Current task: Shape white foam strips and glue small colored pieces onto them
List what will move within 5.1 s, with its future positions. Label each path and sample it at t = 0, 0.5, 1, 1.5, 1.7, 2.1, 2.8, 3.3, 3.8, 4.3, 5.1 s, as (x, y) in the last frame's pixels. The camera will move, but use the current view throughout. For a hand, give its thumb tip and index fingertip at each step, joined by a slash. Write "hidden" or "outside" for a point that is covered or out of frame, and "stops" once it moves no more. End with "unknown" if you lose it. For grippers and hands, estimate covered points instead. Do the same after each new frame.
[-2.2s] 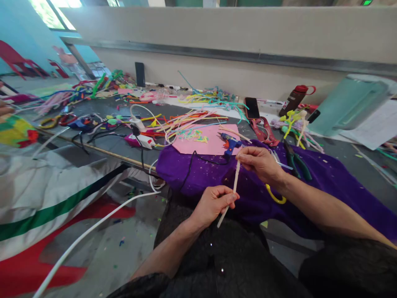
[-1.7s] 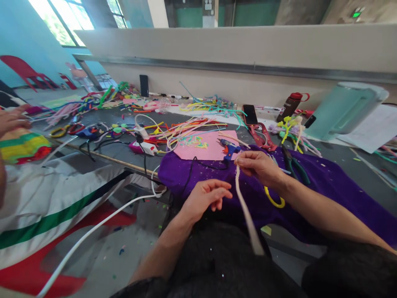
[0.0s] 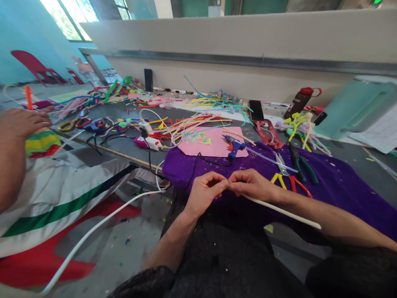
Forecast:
cream pipe cleaner with coiled tip: (273, 207) (274, 211) (265, 206) (236, 196) (240, 202) (241, 200) (237, 197) (244, 187) (243, 194) (237, 187) (231, 176)
left hand: (228, 183)/(226, 184) (227, 180)/(226, 182) (224, 178)/(223, 184) (213, 172)/(213, 179) (217, 174)/(217, 181) (215, 173)/(214, 180) (213, 172)/(213, 178) (229, 172)/(230, 170) (227, 172)/(227, 171) (216, 166)/(214, 170) (216, 166)/(216, 166)
right hand: (229, 186)/(233, 191) (230, 186)/(234, 192) (229, 189)/(236, 194) (229, 196)/(230, 199) (228, 192)/(227, 194) (228, 193)/(230, 198) (235, 176)/(232, 179) (234, 177)/(238, 182) (230, 182)/(237, 190) (230, 183)/(233, 190) (230, 178)/(230, 181)

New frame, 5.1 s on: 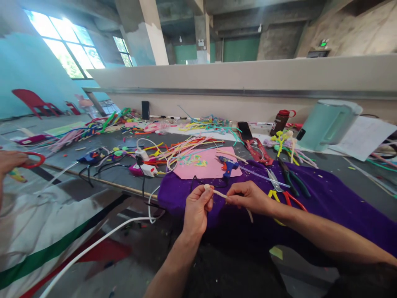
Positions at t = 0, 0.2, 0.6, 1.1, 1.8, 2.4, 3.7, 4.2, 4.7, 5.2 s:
cream pipe cleaner with coiled tip: (228, 198) (223, 197) (230, 154) (233, 152) (234, 156) (232, 154) stops
left hand: (213, 189)/(213, 189) (210, 190)/(211, 190) (230, 195)/(232, 194) (236, 195)/(238, 198) (232, 195)/(236, 196) (217, 176)/(223, 179) (213, 145)/(214, 149) (213, 149)/(214, 152) stops
right hand: (227, 201)/(228, 204) (227, 202)/(228, 205) (233, 156)/(232, 158) (234, 148)/(233, 150) (228, 154)/(231, 156) (230, 150)/(232, 150) (224, 151)/(225, 152) (204, 133)/(204, 136) (197, 140)/(194, 141) unknown

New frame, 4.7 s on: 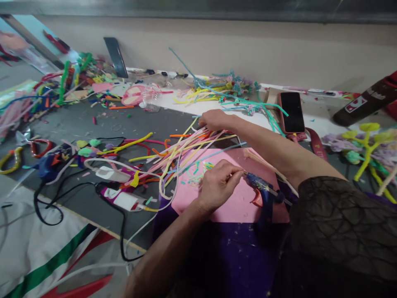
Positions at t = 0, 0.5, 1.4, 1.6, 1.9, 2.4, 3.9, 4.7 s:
bunch of pale pink pipe cleaners: hidden hidden hidden hidden hidden (159, 86) (338, 264) (297, 263)
left hand: (241, 174)/(243, 175) (241, 174)/(243, 175) (240, 175)/(242, 177) (242, 176)/(243, 177) (243, 176)/(243, 178) (242, 176)/(243, 177) outside/(316, 292) (281, 211)/(278, 211)

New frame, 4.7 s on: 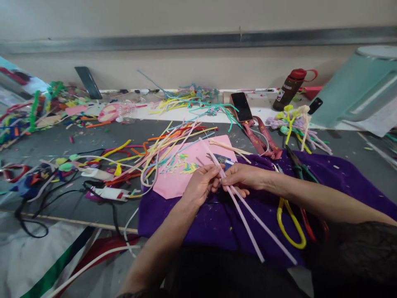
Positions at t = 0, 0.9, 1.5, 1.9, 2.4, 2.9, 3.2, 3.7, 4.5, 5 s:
bunch of pale pink pipe cleaners: (235, 196) (226, 171) hidden hidden hidden hidden hidden hidden hidden hidden
bunch of mixed-color pipe cleaners: hidden hidden hidden hidden hidden hidden hidden (158, 151) (136, 82) (150, 129)
left hand: (222, 167)/(225, 170) (207, 165)/(212, 163) (210, 172)/(216, 169) (210, 173)/(218, 172) (210, 174)/(219, 174) stops
right hand: (221, 182)/(224, 190) (217, 169)/(228, 172) (177, 141)/(173, 137) (166, 121)/(167, 120) (177, 134)/(178, 133) unknown

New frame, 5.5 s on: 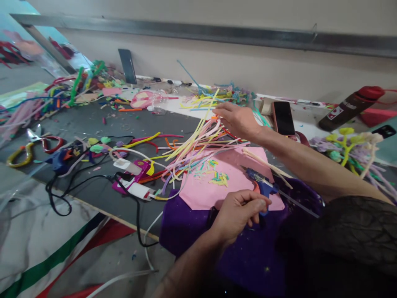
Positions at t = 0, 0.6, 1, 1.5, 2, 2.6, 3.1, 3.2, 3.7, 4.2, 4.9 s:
bunch of pale pink pipe cleaners: hidden hidden (199, 87) (247, 108) (273, 134) (229, 160) (201, 159) (212, 164) (219, 170) (256, 188) (303, 173)
left hand: (266, 203)/(271, 206) (267, 203)/(271, 205) (267, 203)/(272, 206) (247, 183)/(249, 180) (250, 184)/(256, 204) (240, 179)/(248, 178) (228, 176)/(234, 176) (229, 176)/(235, 176) (234, 176)/(239, 176) (262, 195)/(262, 190) (262, 169)/(259, 158)
right hand: (222, 120)/(214, 116) (217, 149)/(216, 149) (214, 108)/(215, 113) (243, 104)/(243, 108) (270, 119)/(268, 122) (227, 155)/(226, 160) (211, 136)/(215, 143) (208, 135)/(213, 141) (233, 152)/(239, 157) (265, 195)/(276, 203) (300, 190)/(307, 199)

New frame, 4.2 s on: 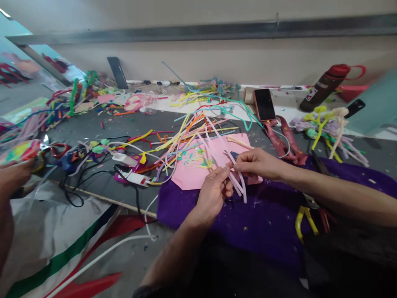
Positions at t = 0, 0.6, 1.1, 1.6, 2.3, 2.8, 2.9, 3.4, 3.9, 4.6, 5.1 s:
cream pipe cleaner with coiled tip: (240, 143) (240, 143) (240, 143) (240, 143) (240, 143) (240, 143) (240, 143) (250, 135) (244, 142) (247, 139) (247, 139)
bunch of pale pink pipe cleaners: (227, 164) (261, 146) (270, 138) (276, 135) (252, 163) (245, 196) (242, 199) (236, 198) (238, 200) (240, 203) (238, 208)
left hand: (231, 168)/(235, 166) (231, 147)/(231, 139) (212, 135)/(212, 137) (209, 126)/(208, 128) (248, 143)/(249, 143) (240, 168)/(243, 167) (236, 167)/(240, 166) (227, 165)/(230, 164) (228, 166)/(234, 168) (232, 171)/(238, 172) (230, 171)/(234, 171)
right hand: (233, 168)/(244, 174) (259, 159)/(266, 167) (269, 150)/(273, 157) (274, 145)/(280, 152) (261, 188)/(268, 192) (254, 149)/(257, 148) (252, 146)/(255, 148) (252, 140)/(255, 145) (250, 147)/(252, 150) (256, 170)/(254, 163) (264, 160)/(259, 157)

